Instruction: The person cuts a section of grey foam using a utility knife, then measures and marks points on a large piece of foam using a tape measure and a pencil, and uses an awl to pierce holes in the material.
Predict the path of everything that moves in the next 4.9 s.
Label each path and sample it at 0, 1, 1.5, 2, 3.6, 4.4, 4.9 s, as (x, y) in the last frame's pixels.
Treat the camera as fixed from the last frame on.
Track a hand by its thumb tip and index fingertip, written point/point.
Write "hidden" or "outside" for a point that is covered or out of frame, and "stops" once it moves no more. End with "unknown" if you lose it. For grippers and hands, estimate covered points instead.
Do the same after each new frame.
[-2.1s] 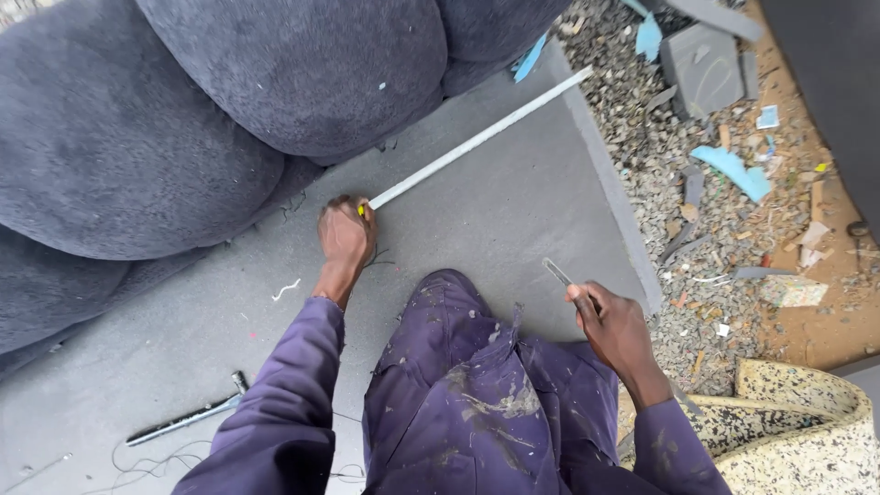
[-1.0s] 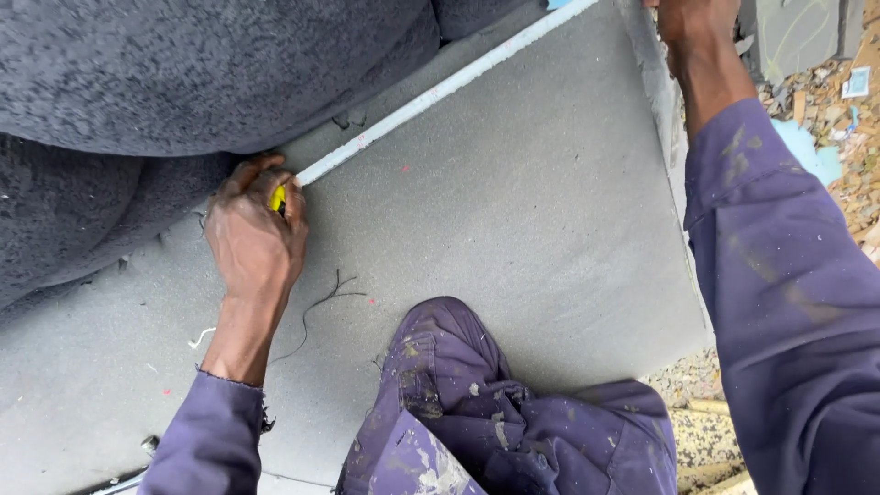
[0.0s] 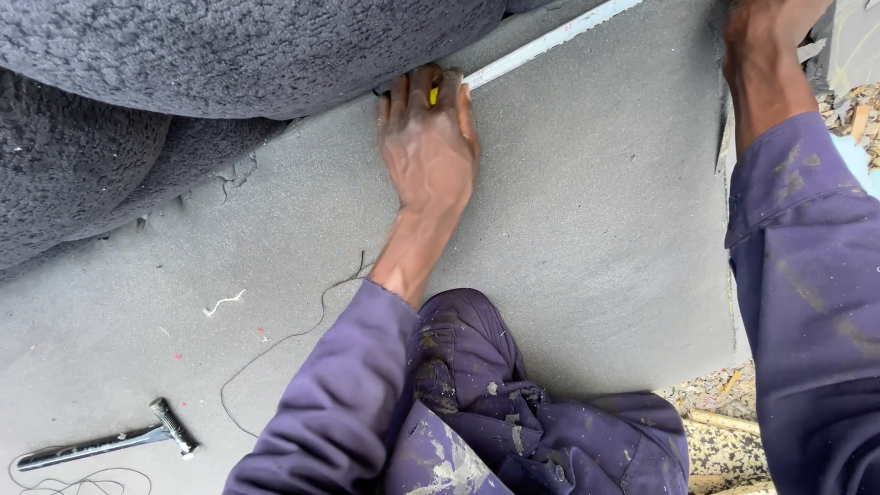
yellow tape measure: (435, 94) (430, 97) (429, 98) (432, 93) (579, 364) (552, 345) (537, 342)
long thin metal blade: hidden (634, 220) (641, 246) (652, 259) (808, 290) (783, 289) hidden
left hand: (459, 82)/(448, 76) (451, 85)/(444, 80) (447, 83)/(445, 78) (449, 83)/(446, 70) (593, 384)/(600, 390) (576, 366)/(572, 364) (578, 376)/(574, 377)
right hand: outside (560, 127)/(547, 79) (567, 147)/(550, 106) (570, 151)/(557, 114) (780, 289)/(795, 274) (754, 273)/(785, 270) (792, 280)/(795, 286)

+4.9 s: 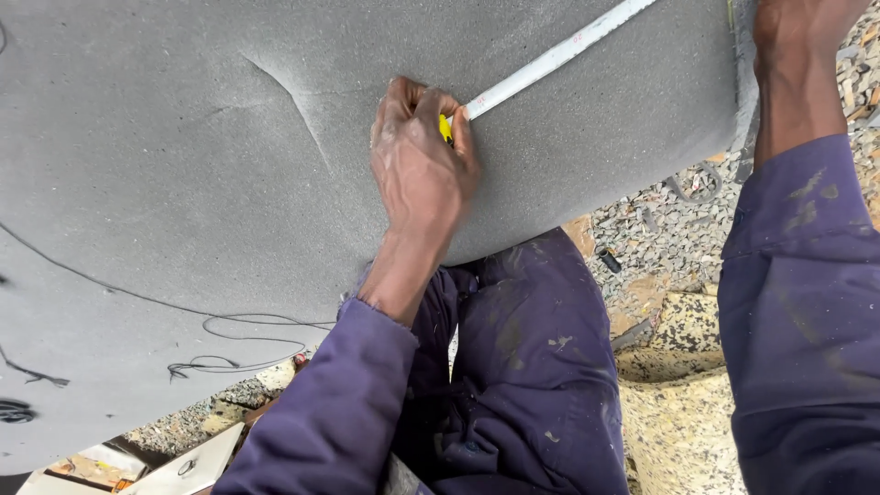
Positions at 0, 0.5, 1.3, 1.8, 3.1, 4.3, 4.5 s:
yellow tape measure: (444, 127) (426, 109) (434, 108) hidden (489, 250) (507, 225) (502, 216)
long thin metal blade: hidden hidden (649, 245) (645, 232) (638, 347) (794, 147) (773, 165)
left hand: (452, 108)/(452, 116) (438, 93)/(434, 101) (437, 102)/(440, 121) unknown
right hand: outside outside (556, 141)/(547, 109) (550, 121)/(540, 93) (639, 346)/(628, 314) (767, 112)/(781, 95) (764, 108)/(781, 90)

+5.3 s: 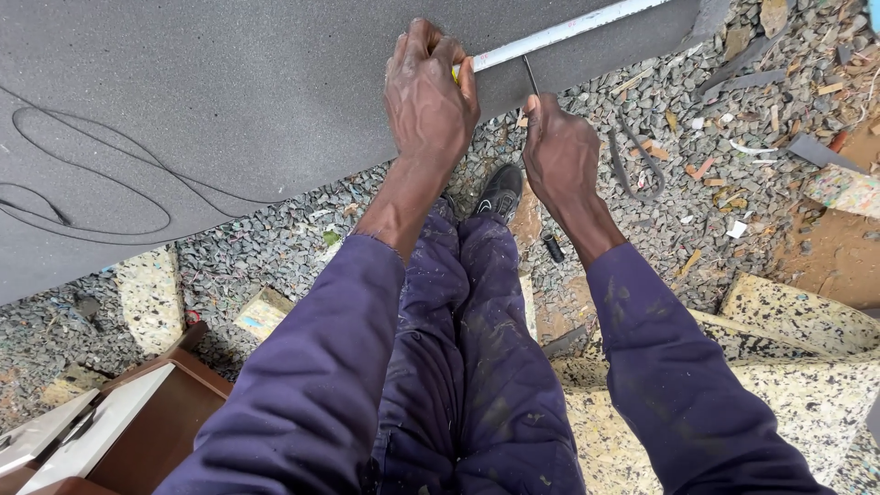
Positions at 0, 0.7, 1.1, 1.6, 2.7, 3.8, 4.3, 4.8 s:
yellow tape measure: (455, 71) (409, 54) (310, 111) (234, 185) (222, 153) (237, 160) (180, 135) outside
long thin metal blade: (539, 117) (539, 112) (555, 144) (576, 279) (347, 204) (378, 257) (390, 250) (431, 222)
left hand: (465, 61)/(459, 65) (426, 33)/(419, 43) (322, 92)/(320, 100) (244, 170)/(249, 179) (245, 145)/(238, 151) (242, 144)/(235, 146) (182, 122)/(188, 125) outside
right hand: (538, 110)/(544, 106) (533, 104)/(529, 111) (527, 77)/(526, 94) (548, 214)/(541, 232) (324, 186)/(343, 177) (349, 209)/(361, 223) (366, 243)/(387, 246) (413, 215)/(427, 221)

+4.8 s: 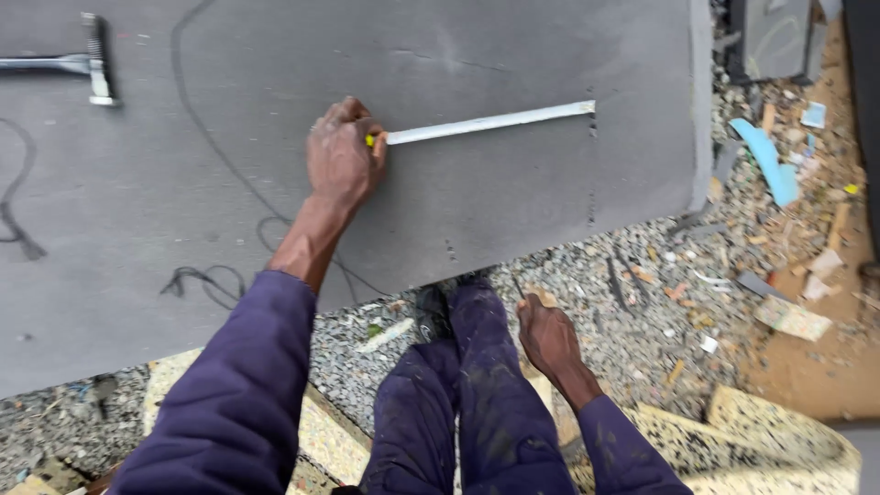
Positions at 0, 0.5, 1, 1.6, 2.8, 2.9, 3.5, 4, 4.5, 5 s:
yellow tape measure: (370, 140) (377, 147) (365, 136) (373, 138) outside outside outside outside outside outside
long thin metal blade: (533, 316) (529, 300) (478, 230) (477, 233) (491, 268) (493, 255) (438, 181) (419, 81) outside outside
left hand: (384, 140)/(381, 146) (388, 138)/(383, 143) (381, 130)/(381, 134) (379, 131)/(379, 134) outside outside outside outside outside outside
right hand: (525, 310)/(524, 316) (501, 247)/(504, 268) (455, 174)/(461, 195) (455, 189)/(461, 216) (466, 235)/(471, 260) (468, 217)/(469, 239) (425, 155)/(422, 184) (402, 55)/(405, 78) outside outside

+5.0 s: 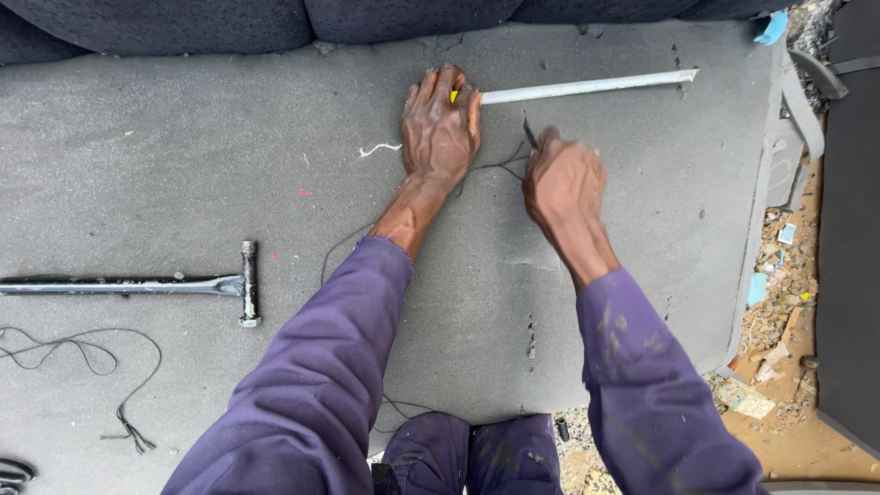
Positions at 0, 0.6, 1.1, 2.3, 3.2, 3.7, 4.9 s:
yellow tape measure: (455, 96) (449, 93) (446, 95) outside (271, 454) (327, 396) (73, 467)
long thin metal blade: (546, 162) (559, 172) (576, 230) (393, 398) outside outside (435, 486)
left hand: (482, 91)/(468, 89) (475, 84)/(467, 86) (472, 91)/(462, 80) outside (293, 448)/(285, 444) (338, 393)/(331, 389) (119, 454)/(122, 450)
right hand: (561, 131)/(546, 169) (571, 136)/(554, 165) (566, 211)/(569, 223) (381, 410)/(390, 411) outside outside (406, 479)/outside

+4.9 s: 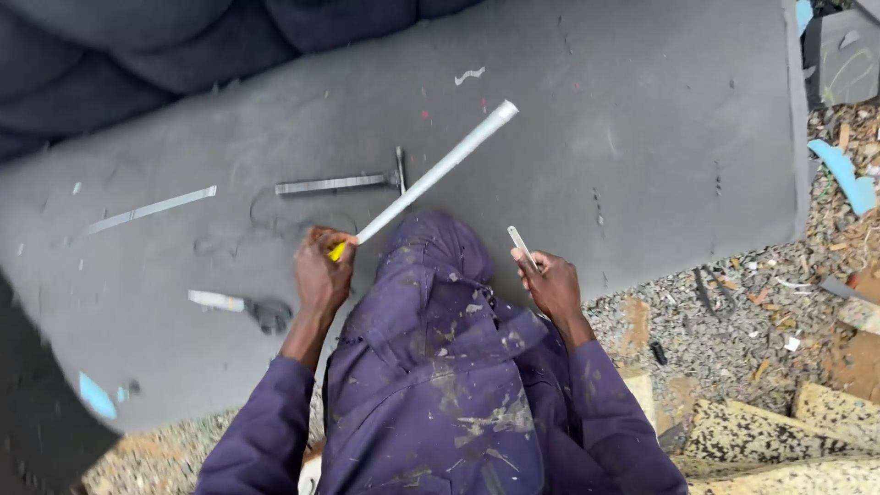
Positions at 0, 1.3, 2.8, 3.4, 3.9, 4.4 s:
yellow tape measure: (337, 250) (342, 170) (288, 167) (257, 155) (264, 161) (265, 161)
long thin metal blade: (531, 260) (460, 128) hidden hidden (425, 176) (404, 136)
black-handled metal hammer: (346, 182) (346, 182) (348, 207) (578, 126) (593, 120) (593, 120)
left hand: (356, 245)/(356, 245) (349, 162)/(353, 167) (302, 159)/(303, 159) (267, 145)/(266, 158) (273, 149)/(276, 149) (279, 159)/(283, 159)
right hand: (512, 254)/(520, 279) (431, 132)/(445, 154) (340, 196)/(350, 223) (560, 123)/(580, 138) (389, 131)/(401, 161) (382, 126)/(391, 156)

